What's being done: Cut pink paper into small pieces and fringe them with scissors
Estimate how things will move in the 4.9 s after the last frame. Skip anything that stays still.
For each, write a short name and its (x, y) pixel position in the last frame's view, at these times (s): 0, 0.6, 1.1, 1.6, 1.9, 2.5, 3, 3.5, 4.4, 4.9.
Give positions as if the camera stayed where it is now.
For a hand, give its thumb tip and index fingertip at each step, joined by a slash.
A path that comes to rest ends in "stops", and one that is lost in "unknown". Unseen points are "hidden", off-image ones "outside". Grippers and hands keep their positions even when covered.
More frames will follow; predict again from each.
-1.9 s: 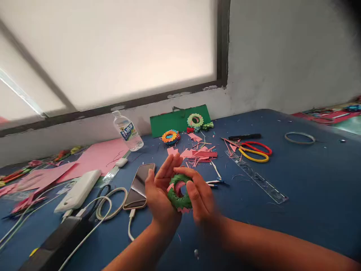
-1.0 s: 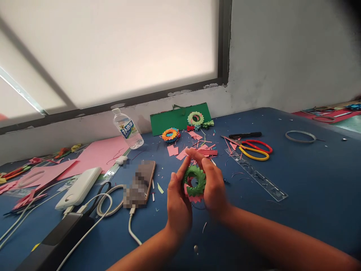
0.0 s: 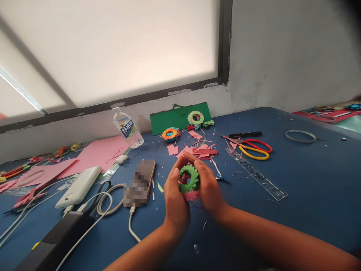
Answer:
green and pink paper ring: (188, 181) (197, 184) (186, 189) (187, 193) (190, 190) (196, 187) (197, 185) (192, 187) (183, 192) (187, 190)
left hand: (178, 168)/(183, 156) (189, 173)/(189, 158) (167, 172)/(178, 157) (165, 172)/(179, 152) (169, 174)/(182, 154) (175, 175)/(188, 157) (177, 178)/(188, 158) (173, 177)/(184, 158) (154, 175)/(174, 152) (165, 173)/(187, 156)
right hand: (197, 160)/(183, 154) (211, 153)/(192, 149) (194, 173)/(181, 155) (197, 176)/(182, 160) (210, 167)/(189, 155) (220, 159)/(194, 147) (223, 153)/(197, 141) (210, 160)/(190, 149) (195, 174)/(176, 165) (198, 172)/(184, 158)

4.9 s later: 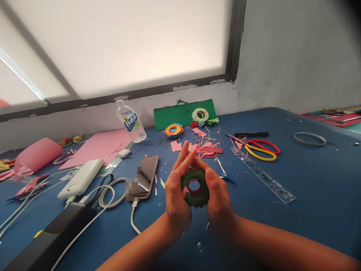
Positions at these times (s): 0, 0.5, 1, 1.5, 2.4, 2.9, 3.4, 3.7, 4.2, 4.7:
green and pink paper ring: (195, 187) (203, 187) (205, 186) (207, 182) (195, 190) (192, 189) (200, 186) (205, 182) (208, 178) (205, 180)
left hand: (173, 169)/(196, 152) (184, 175)/(199, 154) (185, 175)/(203, 159) (190, 178)/(203, 160) (175, 184)/(196, 157) (166, 173)/(189, 152) (182, 174)/(202, 162) (188, 172)/(204, 160) (192, 178)/(202, 158) (193, 178)/(200, 158)
right hand: (207, 170)/(192, 154) (218, 162)/(201, 147) (223, 157)/(204, 144) (229, 151)/(210, 139) (206, 167)/(194, 150) (207, 174)/(187, 160) (214, 164)/(202, 150) (224, 157)/(209, 143) (234, 148)/(216, 135) (227, 153)/(205, 140)

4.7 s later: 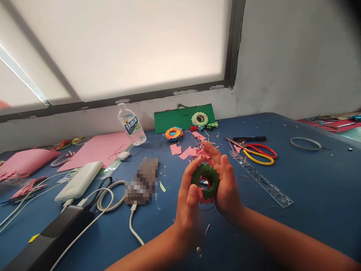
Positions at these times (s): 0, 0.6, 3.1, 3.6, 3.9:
green and pink paper ring: (205, 183) (197, 189) (208, 182) (212, 180) (208, 180)
left hand: (193, 181)/(200, 161) (182, 175)/(196, 158) (198, 180)/(204, 159) stops
right hand: (226, 156)/(205, 144) (209, 173)/(193, 160) (232, 155)/(209, 143) (241, 149)/(211, 136) (234, 152)/(207, 139)

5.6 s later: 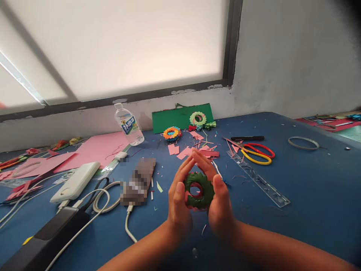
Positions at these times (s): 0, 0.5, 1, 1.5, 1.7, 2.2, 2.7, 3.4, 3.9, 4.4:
green and pink paper ring: (198, 191) (202, 188) (202, 185) (206, 180) (207, 179) (209, 177) (201, 185) (189, 186) (184, 183) (202, 181)
left hand: (180, 180)/(193, 162) (191, 182)/(196, 162) (192, 180)/(197, 162) (198, 182)/(199, 161) (198, 183)/(200, 162) (200, 186)/(199, 163) (193, 184)/(195, 161) (171, 171)/(181, 151) (164, 164)/(174, 146) (189, 176)/(194, 158)
right hand: (215, 175)/(196, 156) (220, 167)/(198, 151) (220, 160)/(199, 148) (232, 151)/(208, 138) (238, 148)/(211, 134) (243, 142)/(217, 131) (218, 159)/(197, 150) (198, 171)/(186, 159) (195, 173)/(185, 160) (216, 161)/(202, 146)

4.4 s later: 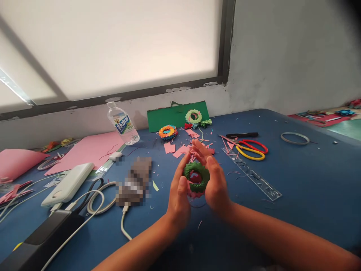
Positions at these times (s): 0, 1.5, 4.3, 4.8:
green and pink paper ring: (196, 178) (188, 170) (167, 128) (168, 128)
left hand: (183, 174)/(189, 156) (185, 173)/(188, 164) (170, 122)/(169, 121) (170, 140)/(175, 126)
right hand: (210, 158)/(196, 144) (192, 175)/(183, 156) unknown

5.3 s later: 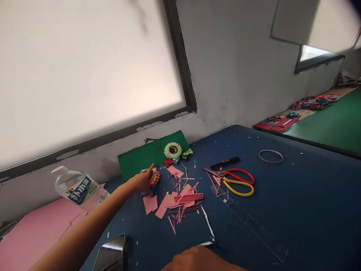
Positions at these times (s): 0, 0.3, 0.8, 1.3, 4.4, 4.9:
green and pink paper ring: (147, 174) (147, 173) (143, 175) (141, 177) (133, 181) (132, 185)
orange and blue paper ring: (153, 180) (153, 179) (150, 182) (148, 184) (139, 183) (139, 183)
left hand: (149, 194)/(153, 165) (154, 188)/(155, 165) (144, 192)/(150, 168) (143, 194)/(149, 170) (136, 191)/(138, 171) (136, 192)/(136, 165)

